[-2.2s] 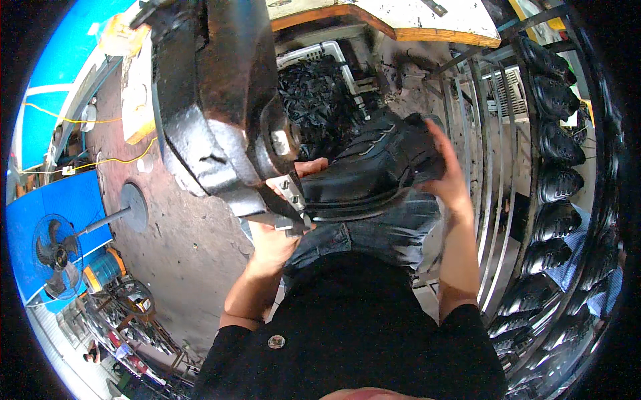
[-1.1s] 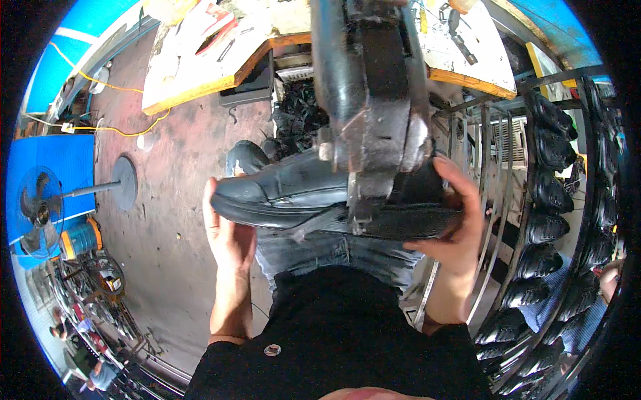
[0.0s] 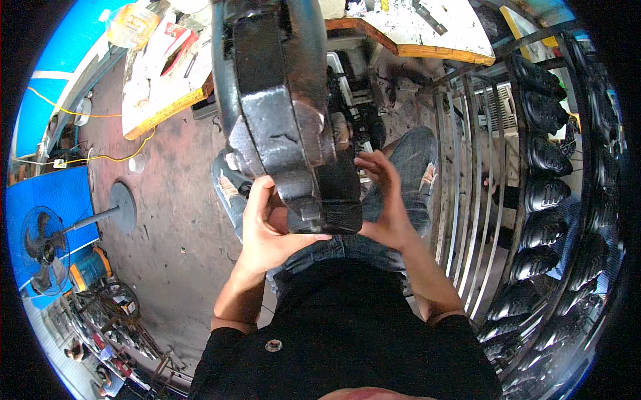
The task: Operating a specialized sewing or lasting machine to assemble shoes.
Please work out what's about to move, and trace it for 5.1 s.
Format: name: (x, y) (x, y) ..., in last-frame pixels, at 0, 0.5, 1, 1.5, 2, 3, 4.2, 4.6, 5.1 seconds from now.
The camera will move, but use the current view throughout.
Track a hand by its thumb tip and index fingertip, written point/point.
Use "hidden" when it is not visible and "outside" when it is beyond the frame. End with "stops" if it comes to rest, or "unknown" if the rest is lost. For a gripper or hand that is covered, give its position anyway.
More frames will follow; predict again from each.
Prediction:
black leather shoe: (330, 190) (367, 191) (391, 181) hidden hidden hidden hidden hidden hidden
black leather shoe: hidden hidden hidden hidden hidden (376, 193) (293, 179) (289, 179) (327, 193)
left hand: (327, 236)/(290, 172) (338, 235)/(280, 166) (321, 200)/(320, 172) (343, 206)/(355, 182) (339, 222)/(350, 197) (321, 236)/(291, 162) (226, 225)/(196, 166) (286, 237)/(197, 174) (324, 225)/(317, 173)
right hand: (346, 228)/(372, 161) (423, 214)/(428, 172) (443, 235)/(460, 196) unknown

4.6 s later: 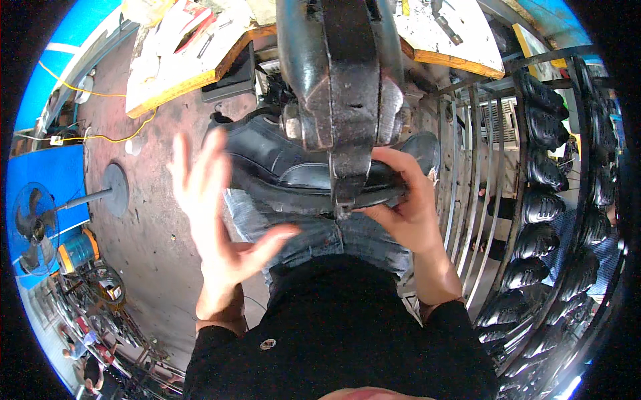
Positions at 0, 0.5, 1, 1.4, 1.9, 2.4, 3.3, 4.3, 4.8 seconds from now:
black leather shoe: (306, 168) (344, 185) (357, 183) (394, 174) (398, 176) (301, 184) (330, 190) (363, 184) (379, 184)
left hand: (300, 227)/(217, 151) (337, 219)/(337, 164) (343, 228)/(333, 170) (315, 210)/(310, 158) (280, 180)/(280, 157) (201, 199)/(175, 167) (321, 224)/(301, 159) (352, 233)/(327, 160) (340, 224)/(323, 166)
right hand: (356, 208)/(367, 152) (350, 215)/(366, 159) (366, 206)/(378, 147) (437, 199)/(463, 138) (444, 217)/(501, 143) (353, 224)/(384, 144) (339, 231)/(367, 134) (392, 217)/(407, 164) (432, 221)/(440, 162)

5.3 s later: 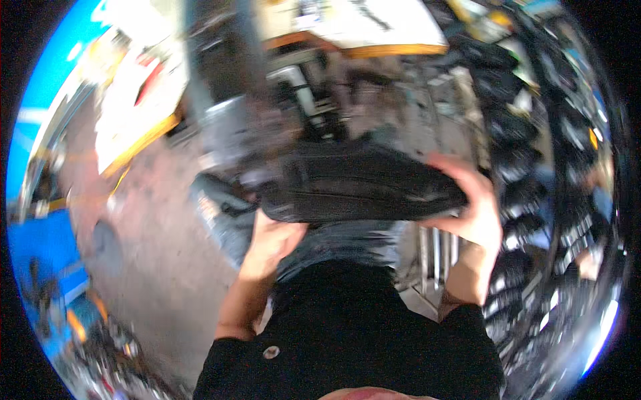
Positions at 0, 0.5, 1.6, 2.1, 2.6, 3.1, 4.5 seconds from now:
black leather shoe: hidden hidden (610, 279) (337, 192) (348, 176) (273, 196) (298, 196)
left hand: (301, 224)/(294, 185) (332, 240)/(348, 214) (353, 238)/(364, 210) (310, 243)/(269, 171) (303, 241)/(245, 176) (228, 253)/(180, 192) (289, 228)/(267, 190)

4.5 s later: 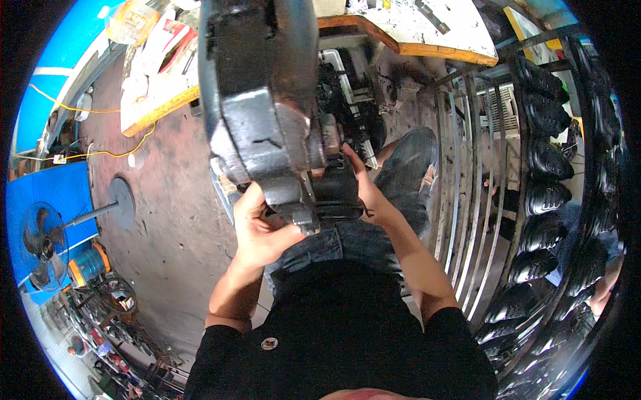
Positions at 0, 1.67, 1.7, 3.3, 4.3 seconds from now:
black leather shoe: (330, 190) (408, 170) (411, 173) (336, 200) (350, 196)
left hand: (315, 224)/(300, 180) (275, 194)/(268, 162) (271, 192)/(266, 161) (328, 238)/(299, 165) (326, 231)/(290, 166)
right hand: (330, 210)/(350, 142) (453, 218)/(508, 140) (450, 220)/(511, 142) (339, 225)/(360, 154) (429, 202)/(423, 165)

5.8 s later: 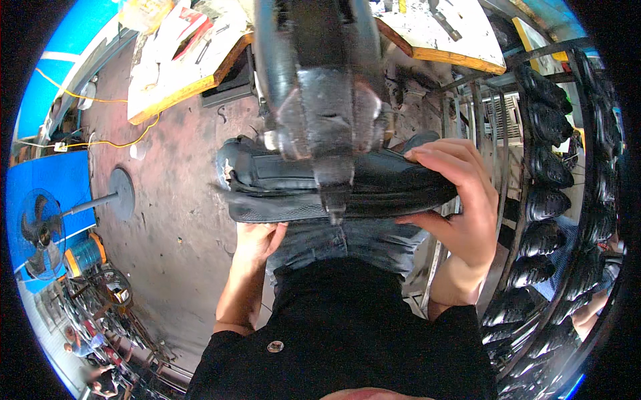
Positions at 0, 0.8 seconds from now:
left hand: (271, 223)/(264, 195) (282, 205)/(275, 173)
right hand: (403, 217)/(420, 156) (394, 199)/(411, 150)

